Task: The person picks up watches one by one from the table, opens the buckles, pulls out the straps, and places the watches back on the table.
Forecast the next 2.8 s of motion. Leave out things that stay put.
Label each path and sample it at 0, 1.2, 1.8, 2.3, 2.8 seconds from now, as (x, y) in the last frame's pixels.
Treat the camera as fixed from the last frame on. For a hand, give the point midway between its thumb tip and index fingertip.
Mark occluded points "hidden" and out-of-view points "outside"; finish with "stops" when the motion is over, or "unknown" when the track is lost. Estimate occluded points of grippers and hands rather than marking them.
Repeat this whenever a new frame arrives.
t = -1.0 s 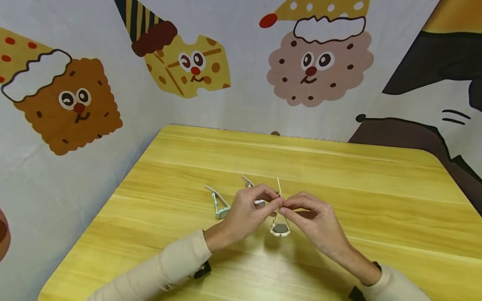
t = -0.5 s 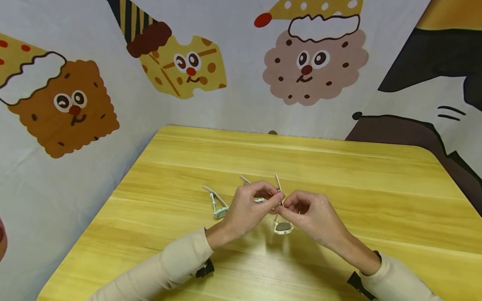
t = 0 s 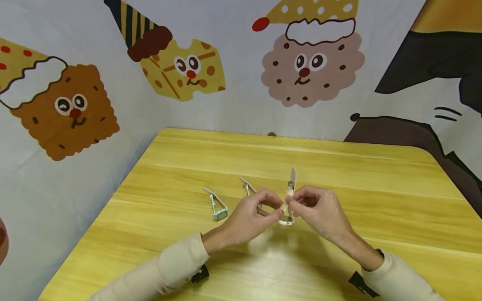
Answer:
cream-strapped watch: (288, 205) (288, 209) (288, 210) (315, 203) (314, 206)
left hand: (285, 209) (287, 221) (288, 217) (282, 216) (277, 210)
right hand: (289, 203) (290, 214) (289, 217) (316, 209) (317, 210)

